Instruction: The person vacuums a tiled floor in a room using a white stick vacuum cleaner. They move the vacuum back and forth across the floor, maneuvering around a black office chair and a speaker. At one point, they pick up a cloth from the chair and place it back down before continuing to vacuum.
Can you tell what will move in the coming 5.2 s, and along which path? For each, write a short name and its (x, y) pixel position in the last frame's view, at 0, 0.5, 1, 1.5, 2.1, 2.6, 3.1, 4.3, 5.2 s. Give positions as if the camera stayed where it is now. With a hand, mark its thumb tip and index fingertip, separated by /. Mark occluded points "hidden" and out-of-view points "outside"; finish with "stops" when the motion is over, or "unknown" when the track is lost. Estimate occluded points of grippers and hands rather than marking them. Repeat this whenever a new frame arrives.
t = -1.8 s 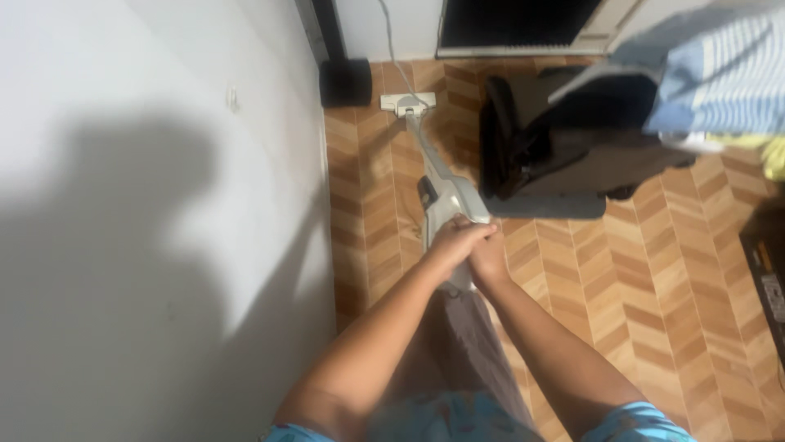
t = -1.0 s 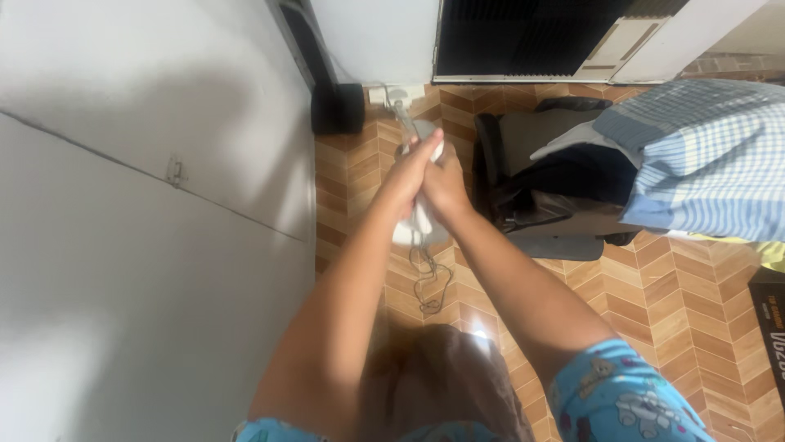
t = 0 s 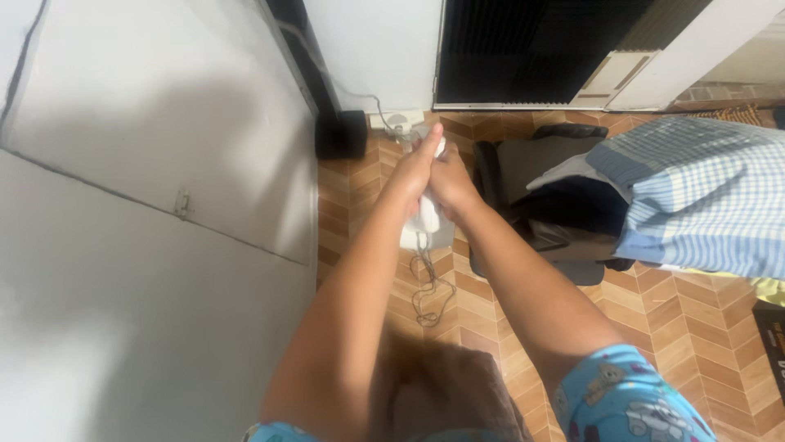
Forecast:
white stick vacuum cleaner: (417, 138) (429, 111) (437, 135) (452, 173) (455, 242) (414, 148) (350, 76) (342, 9) (360, 59)
tall black tower speaker: (307, 55) (307, 55) (307, 55) (307, 55) (307, 55) (307, 55) (307, 55) (214, 2) (200, 75)
left hand: (439, 123)/(435, 145) (452, 89)/(446, 115) (466, 122)/(464, 141) (488, 163)/(484, 171) (518, 233)/(515, 249) (394, 144)/(401, 165) (295, 52)/(298, 51) outside (199, 45)/(127, 41)
right hand: (413, 144)/(430, 145) (427, 108)/(427, 116) (442, 139)/(448, 145) (465, 177)/(483, 174) (488, 255)/(493, 239) (416, 167)/(414, 158) (340, 58)/(339, 51) (353, 33)/(353, 27) (373, 96)/(359, 55)

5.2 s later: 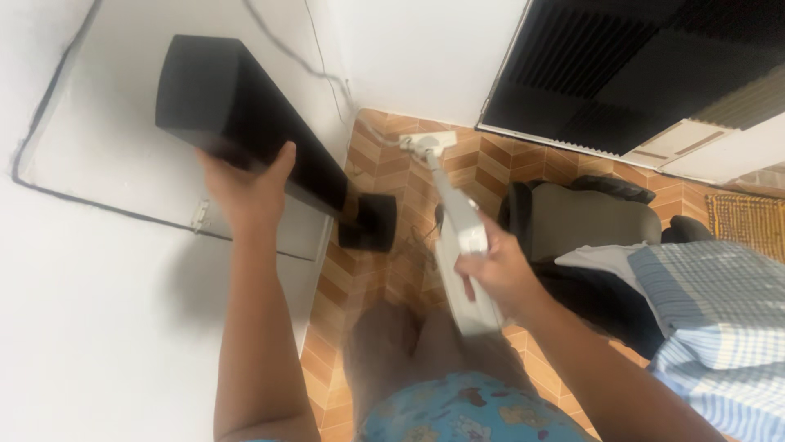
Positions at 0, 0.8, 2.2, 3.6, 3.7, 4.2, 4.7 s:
white stick vacuum cleaner: (456, 215) (384, 221) (372, 236) (580, 163) (563, 158) (593, 155) (574, 145)
tall black tower speaker: (276, 141) (292, 153) (315, 126) stops
left hand: (292, 147)/(217, 123) (301, 143)/(234, 135) (382, 261)/(396, 267) (648, 142)/(658, 139) (631, 137)/(636, 134) (689, 137)/(686, 137) (654, 122)/(653, 125)
right hand: (460, 265)/(456, 205) (384, 255)/(385, 237) (370, 260)/(371, 249) (662, 193)/(598, 161) (651, 185)/(606, 168) (687, 186)/(664, 161) (645, 173)/(643, 155)

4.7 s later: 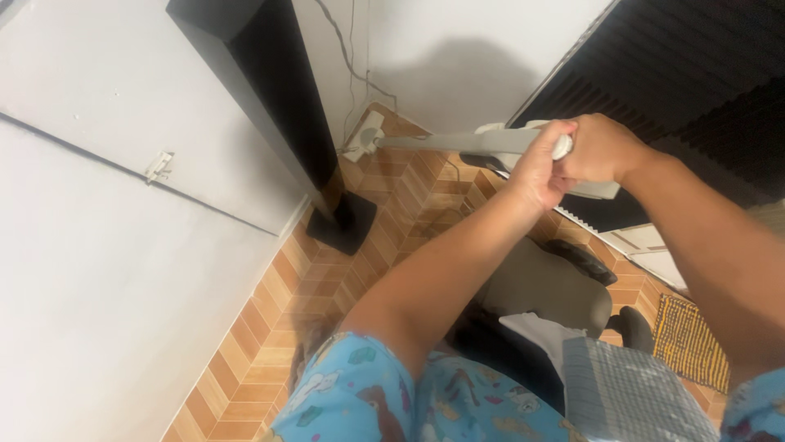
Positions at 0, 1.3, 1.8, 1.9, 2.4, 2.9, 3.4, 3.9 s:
white stick vacuum cleaner: (497, 144) (440, 386) (417, 431) outside (385, 353) (389, 346) (404, 320) (422, 318)
tall black tower speaker: (276, 98) (276, 98) (276, 98) (276, 98) (276, 98) (254, 177) (246, 144) (246, 96)
left hand: (569, 126)/(573, 129) outside outside outside (356, 411)/(379, 379) (229, 250)/(283, 234) (246, 191)/(281, 199) (242, 134)/(276, 140)
right hand: (558, 177)/(562, 159) outside outside outside (391, 402)/(389, 397) (407, 412)/(411, 405) (421, 375)/(428, 363) (459, 410)/(463, 422)

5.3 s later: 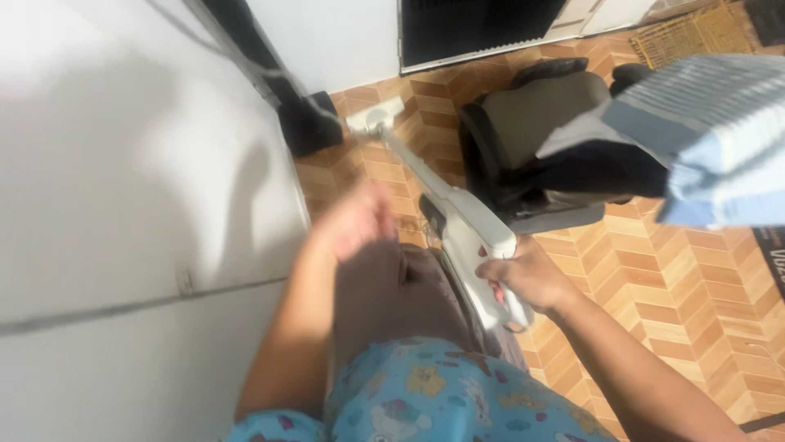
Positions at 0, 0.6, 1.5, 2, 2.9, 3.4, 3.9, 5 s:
white stick vacuum cleaner: (454, 211) (506, 203) (540, 261) (535, 259) (463, 191) (451, 173) (460, 196) (529, 288)
left hand: (384, 187)/(388, 197) (550, 223)/(557, 233) (582, 256)/(590, 263) (601, 242)/(613, 244) (499, 170)/(520, 170) (490, 146)/(515, 144) (502, 172)/(520, 174) (622, 299)/(616, 322)
right hand: (481, 272)/(481, 260) (524, 249)/(524, 244) (601, 335)/(593, 316) (646, 324)/(619, 301) (543, 220)/(519, 219) (550, 187)/(508, 179) (535, 227)/(520, 203) (606, 349)/(599, 338)

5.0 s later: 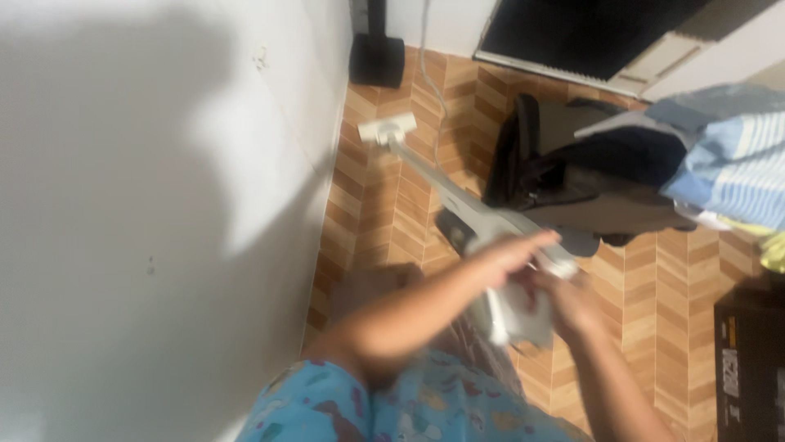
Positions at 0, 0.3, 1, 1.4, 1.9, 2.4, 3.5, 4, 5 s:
white stick vacuum cleaner: (478, 221) (450, 209) (518, 383) (498, 365) (442, 221) (426, 123) (535, 408) (511, 259) (574, 232)
left hand: (555, 234)/(548, 261) (514, 227)/(508, 252) outside outside (515, 270)/(509, 286) (463, 148)/(462, 159) outside (604, 314)/(589, 324) (682, 299)/(656, 267)
right hand: (535, 278)/(531, 272) (472, 257)/(473, 254) outside outside (480, 282)/(481, 276) (449, 162)/(447, 158) outside (552, 319)/(547, 317) (657, 307)/(659, 306)

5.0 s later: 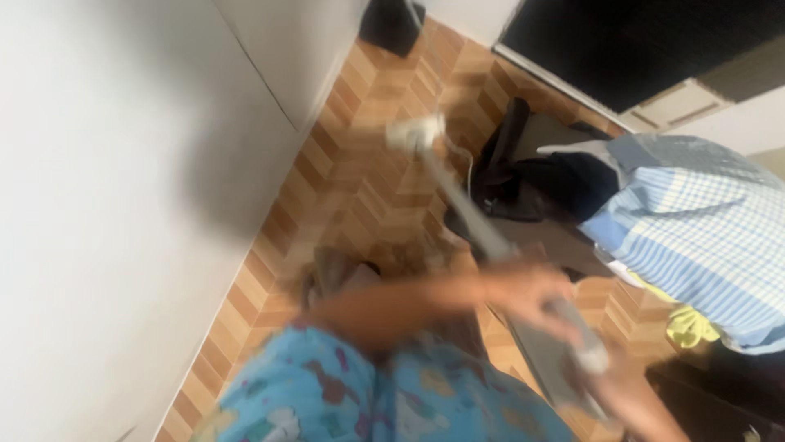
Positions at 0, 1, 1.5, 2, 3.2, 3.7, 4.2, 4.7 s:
white stick vacuum cleaner: (503, 252) (392, 203) (350, 202) (347, 290) (254, 400) outside (391, 335) (380, 330)
left hand: (573, 345)/(569, 307) (460, 209)/(448, 225) (411, 207)/(400, 217) (415, 307)/(404, 324) (300, 394)/(314, 388) outside (429, 396)/(421, 352) (405, 434)/(405, 379)
right hand: (570, 352)/(574, 352) (475, 269)/(458, 248) (427, 269)/(421, 257) (433, 370)/(425, 344) outside outside (431, 406)/(433, 398) (445, 413)/(444, 408)

